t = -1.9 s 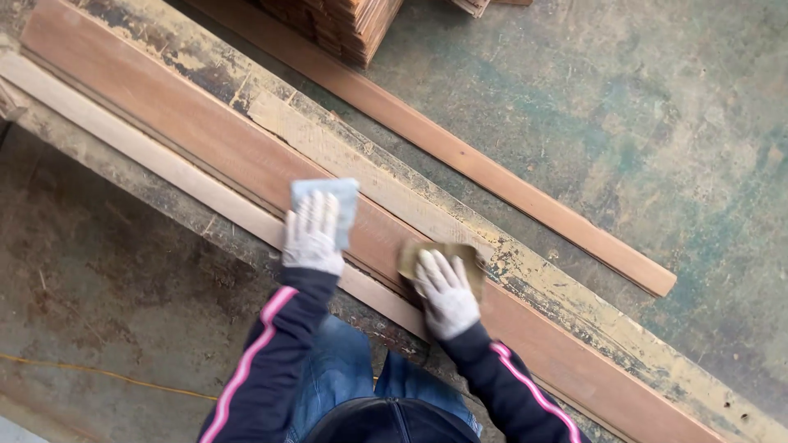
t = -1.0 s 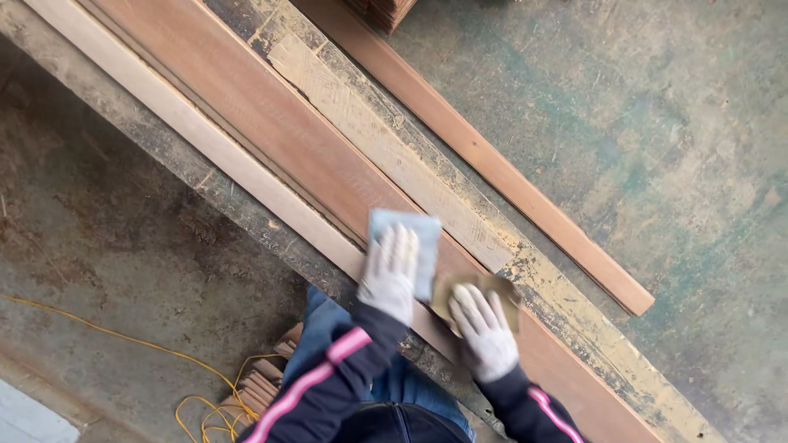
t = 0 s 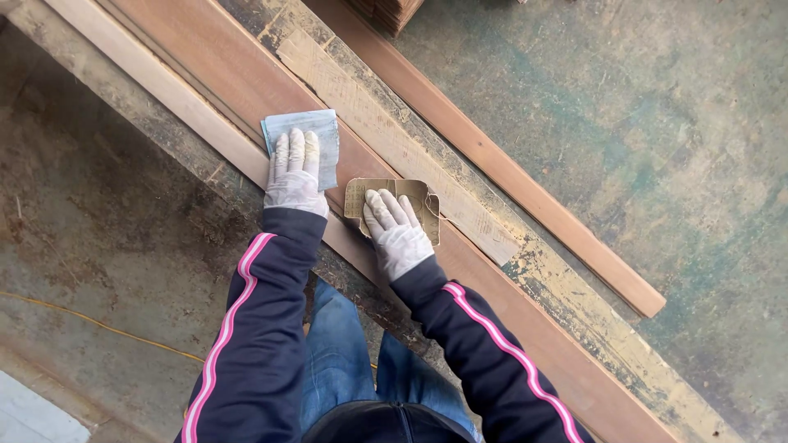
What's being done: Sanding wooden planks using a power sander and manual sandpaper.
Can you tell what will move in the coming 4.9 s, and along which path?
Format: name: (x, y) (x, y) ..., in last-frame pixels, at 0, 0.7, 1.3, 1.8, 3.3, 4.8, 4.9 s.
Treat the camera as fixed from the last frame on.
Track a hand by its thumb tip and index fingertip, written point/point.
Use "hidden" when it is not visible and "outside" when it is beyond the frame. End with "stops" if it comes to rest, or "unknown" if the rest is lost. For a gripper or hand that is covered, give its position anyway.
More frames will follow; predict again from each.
light blue folded sandpaper: (302, 148) (297, 155) (303, 152) (494, 294) (231, 72) hidden hidden
olive brown sandpaper: (393, 210) (448, 240) (449, 245) hidden (360, 205) hidden hidden
left hand: (313, 180)/(306, 134) (310, 186)/(304, 138) (332, 190)/(322, 143) (482, 308)/(502, 286) (221, 99)/(238, 66) unknown
right hand: (391, 252)/(376, 214) (437, 267)/(426, 238) (438, 275)/(433, 244) (522, 334)/(528, 315) (333, 201)/(345, 183) (254, 323)/(276, 320) (258, 353)/(277, 350)

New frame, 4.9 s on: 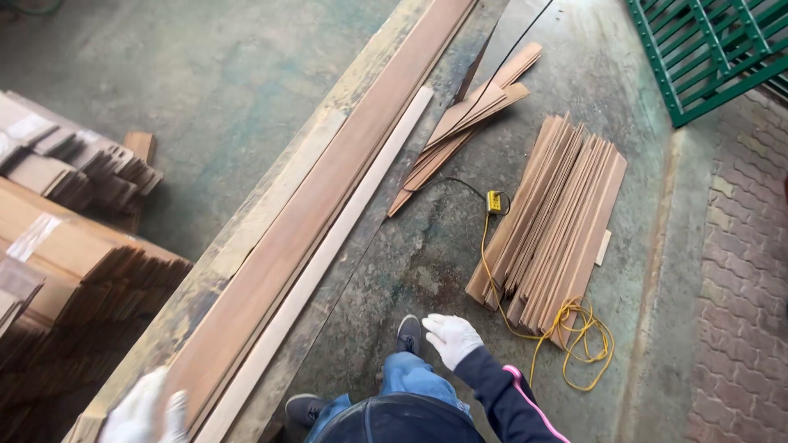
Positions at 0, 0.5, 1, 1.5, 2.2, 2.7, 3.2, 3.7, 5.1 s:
teal power sander: hidden outside outside outside outside (483, 20) (480, 19) (471, 25) (450, 48)
left hand: (212, 392)/(196, 364) (442, 264)/(427, 245) (441, 139)/(421, 122) (506, 97)/(486, 94) (501, 77)/(476, 79) (474, 21)/(452, 25) outside/(465, 8) outside/(454, 16) (433, 21)/(434, 42)
right hand: (430, 338)/(427, 324) (558, 279)/(558, 279) (611, 117)/(607, 111) outside outside (511, 2)/outside (497, 8)/(485, 7) (489, 11)/(480, 10) (472, 31)/(464, 29)

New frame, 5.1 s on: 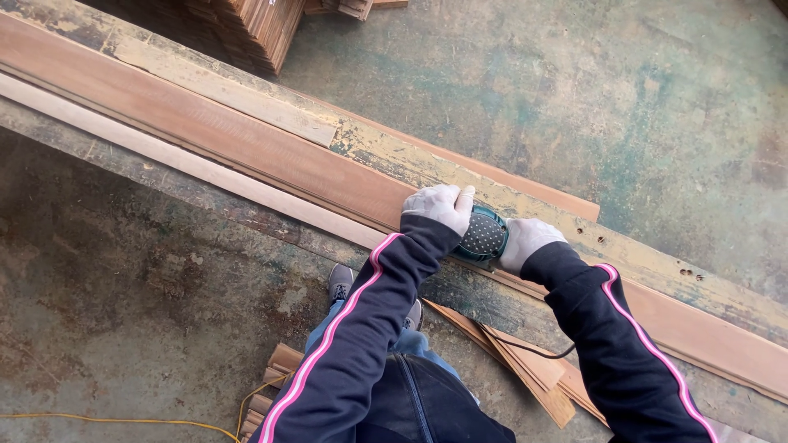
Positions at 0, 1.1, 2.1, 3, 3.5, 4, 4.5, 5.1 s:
teal power sander: (474, 231) (439, 219) (371, 189) (306, 157) (271, 143) (248, 130) (278, 162) (551, 261)
left hand: (470, 189)/(458, 202) (435, 173)/(426, 187) (363, 141)/(359, 158) (292, 108)/(296, 127) (255, 93)/(261, 113) (230, 79)/(237, 98) (255, 116)/(266, 137) (551, 223)/(535, 234)
right hand: (493, 254)/(505, 243) (463, 242)/(473, 229) (395, 210)/(409, 202) (336, 177)/(349, 174) (300, 164)/(314, 159) (276, 151)/(291, 150) (313, 187)/(321, 184) (562, 290)/(577, 274)

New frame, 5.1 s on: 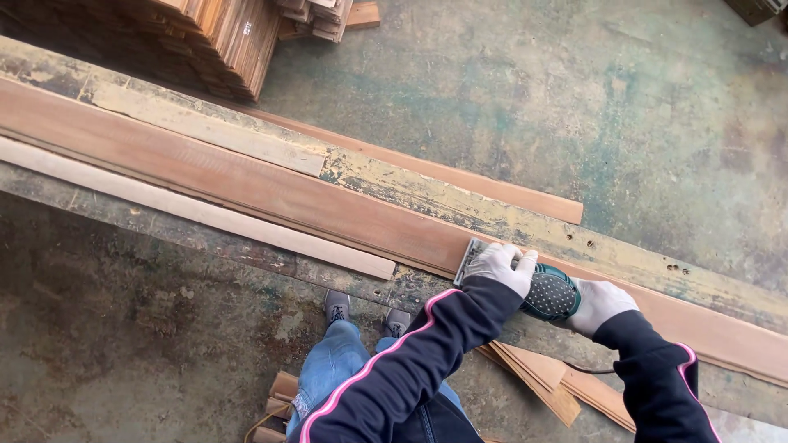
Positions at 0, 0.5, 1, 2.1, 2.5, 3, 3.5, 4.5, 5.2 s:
teal power sander: (537, 288) (530, 285) (509, 280) (473, 266) (463, 261) (432, 242) (387, 225) (295, 195) (223, 178)
left hand: (533, 254)/(519, 263) (525, 242)/(508, 257) (501, 236)/(488, 251) (463, 223)/(451, 239) (451, 216)/(441, 232) (417, 194)/(410, 213) (372, 177)/(368, 198) (274, 145)/(280, 163) (200, 132)/(212, 155)
right hand: (550, 315)/(561, 297) (543, 311)/(556, 296) (525, 303)/(536, 287) (488, 292)/(503, 276) (488, 281)/(496, 267) (458, 260)/(467, 249) (411, 247)/(427, 237) (324, 212)/(338, 204) (256, 205)/(266, 202)

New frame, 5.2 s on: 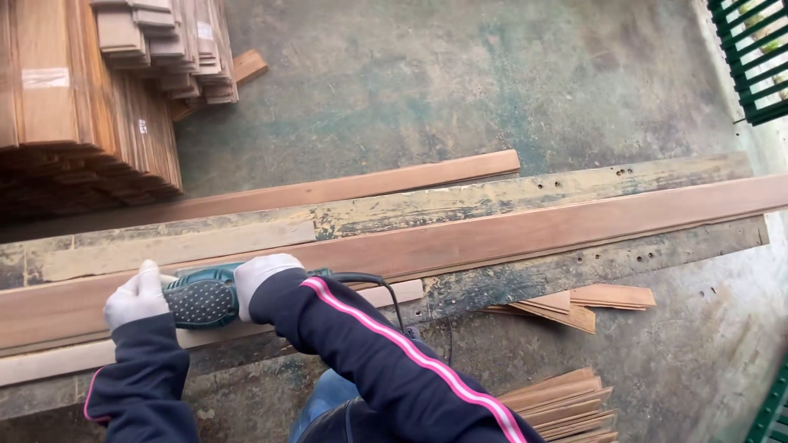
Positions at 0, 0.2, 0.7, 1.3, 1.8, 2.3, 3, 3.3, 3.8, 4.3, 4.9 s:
teal power sander: (204, 297) (252, 295) (512, 230) (509, 224) (469, 233) (420, 243) (333, 265) (296, 268) (249, 275) (204, 275) (272, 313)
left hand: (153, 264)/(175, 279) (204, 260)/(222, 278) (491, 196)/(478, 215) (479, 190)/(477, 208) (432, 203)/(433, 220) (376, 212)/(383, 225) (281, 235)/(295, 245) (238, 240)/(255, 249) (191, 241)/(212, 250) (148, 244)/(169, 252) (220, 284)/(235, 301)
right hand: (255, 305)/(261, 296) (303, 303)/(308, 292) (530, 238)/(528, 225) (533, 240)/(535, 224) (494, 246)/(496, 228) (449, 258)/(454, 234) (365, 283)/(372, 255) (329, 288)/(337, 261) (279, 291)/(293, 268) (241, 283)/(253, 270) (327, 320)/(329, 309)

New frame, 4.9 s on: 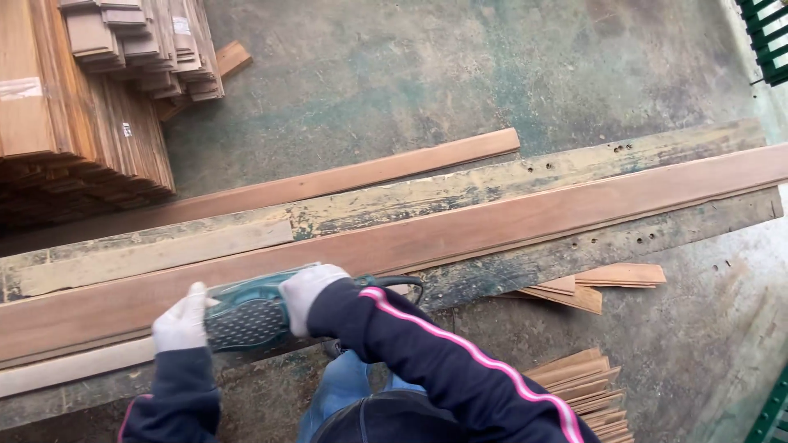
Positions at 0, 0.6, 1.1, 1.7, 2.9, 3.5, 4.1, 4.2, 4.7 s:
teal power sander: (250, 315) (516, 232) (510, 227) (488, 230) (415, 236) (345, 248) (262, 272) (249, 277) (236, 309)
left hand: (198, 288)/(215, 304) (493, 202)/(486, 229) (475, 200)/(476, 212) (448, 202)/(451, 215) (370, 209)/(377, 222) (295, 218)/(309, 230) (208, 244)/(228, 254) (196, 248)/(217, 259) (182, 270)/(206, 286)
right hand: (303, 321)/(306, 309) (537, 243)/(538, 227) (537, 235)/(532, 220) (513, 238)/(511, 222) (444, 244)/(439, 229) (380, 249)/(384, 240) (297, 275)/(301, 264) (283, 279)/(288, 269) (290, 312)/(296, 302)

